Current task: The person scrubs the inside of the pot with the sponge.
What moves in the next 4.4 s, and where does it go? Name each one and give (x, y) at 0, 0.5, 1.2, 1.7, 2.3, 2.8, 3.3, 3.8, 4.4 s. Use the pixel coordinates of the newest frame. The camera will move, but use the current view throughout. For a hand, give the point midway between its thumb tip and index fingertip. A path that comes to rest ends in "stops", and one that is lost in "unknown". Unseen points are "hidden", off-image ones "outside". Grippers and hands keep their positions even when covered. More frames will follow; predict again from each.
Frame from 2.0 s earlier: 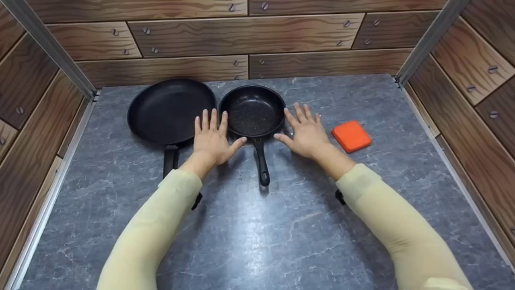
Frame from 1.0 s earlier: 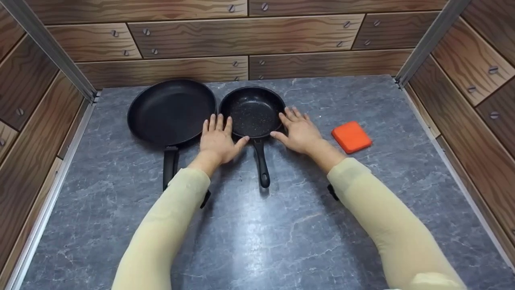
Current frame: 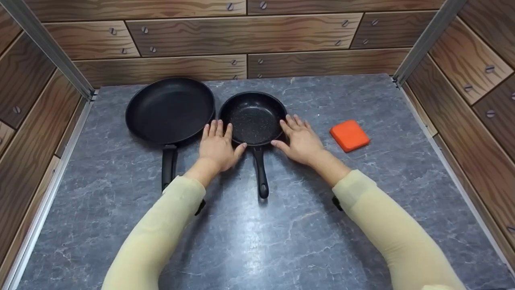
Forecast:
small black speckled frying pan: (253, 122) (254, 126) (255, 133) (255, 138) (257, 143) stops

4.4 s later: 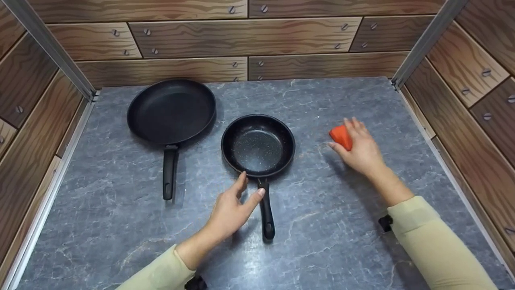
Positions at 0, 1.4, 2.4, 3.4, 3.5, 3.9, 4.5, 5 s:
orange square sponge: (347, 137) (347, 137) (345, 132) (292, 136) (290, 137) (284, 143) (283, 149) (279, 154)
left hand: (261, 183) (271, 187) stops
right hand: (342, 136) (349, 143) (347, 141) (299, 147) (296, 149) (290, 154) (287, 158) (284, 163)

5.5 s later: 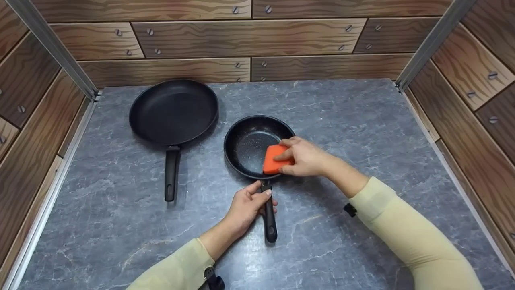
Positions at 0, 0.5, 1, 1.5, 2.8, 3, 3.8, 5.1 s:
orange square sponge: (278, 160) (275, 161) (271, 164) (268, 164) (261, 165) (260, 166) (251, 163) (240, 155)
right hand: (284, 168) (283, 169) (280, 171) (277, 172) (269, 173) (268, 173) (261, 170) (249, 159)

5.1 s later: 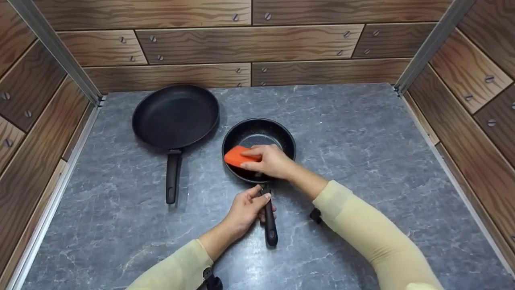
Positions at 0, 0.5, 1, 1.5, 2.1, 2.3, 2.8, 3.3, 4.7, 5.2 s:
orange square sponge: (241, 158) (238, 152) (237, 148) (238, 144) (241, 137) (242, 138) (242, 139) (244, 136) (256, 131) (262, 131)
right hand: (249, 162) (247, 157) (246, 153) (248, 151) (250, 148) (250, 151) (251, 151) (253, 148) (264, 143) (269, 143)

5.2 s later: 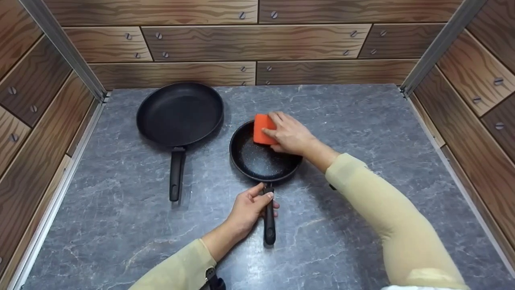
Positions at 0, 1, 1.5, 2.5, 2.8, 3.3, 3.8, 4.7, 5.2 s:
orange square sponge: (266, 130) (274, 130) (280, 132) (285, 136) (287, 137) (289, 139) (292, 145) (291, 153) (289, 158)
right hand: (273, 143) (282, 144) (287, 145) (294, 149) (295, 150) (298, 153) (300, 157) (297, 163) (295, 167)

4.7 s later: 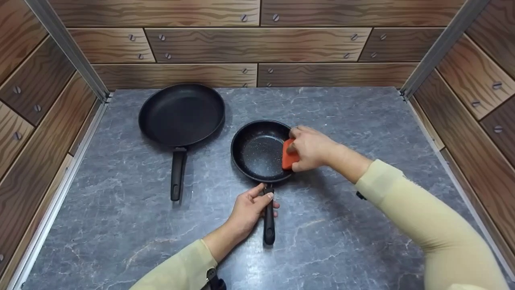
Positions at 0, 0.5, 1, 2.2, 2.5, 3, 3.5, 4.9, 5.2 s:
orange square sponge: (291, 155) (289, 159) (285, 163) (275, 165) (272, 165) (268, 164) (260, 159) (258, 148) (260, 146)
right hand: (298, 164) (295, 168) (292, 170) (281, 173) (278, 173) (274, 171) (267, 168) (264, 158) (267, 156)

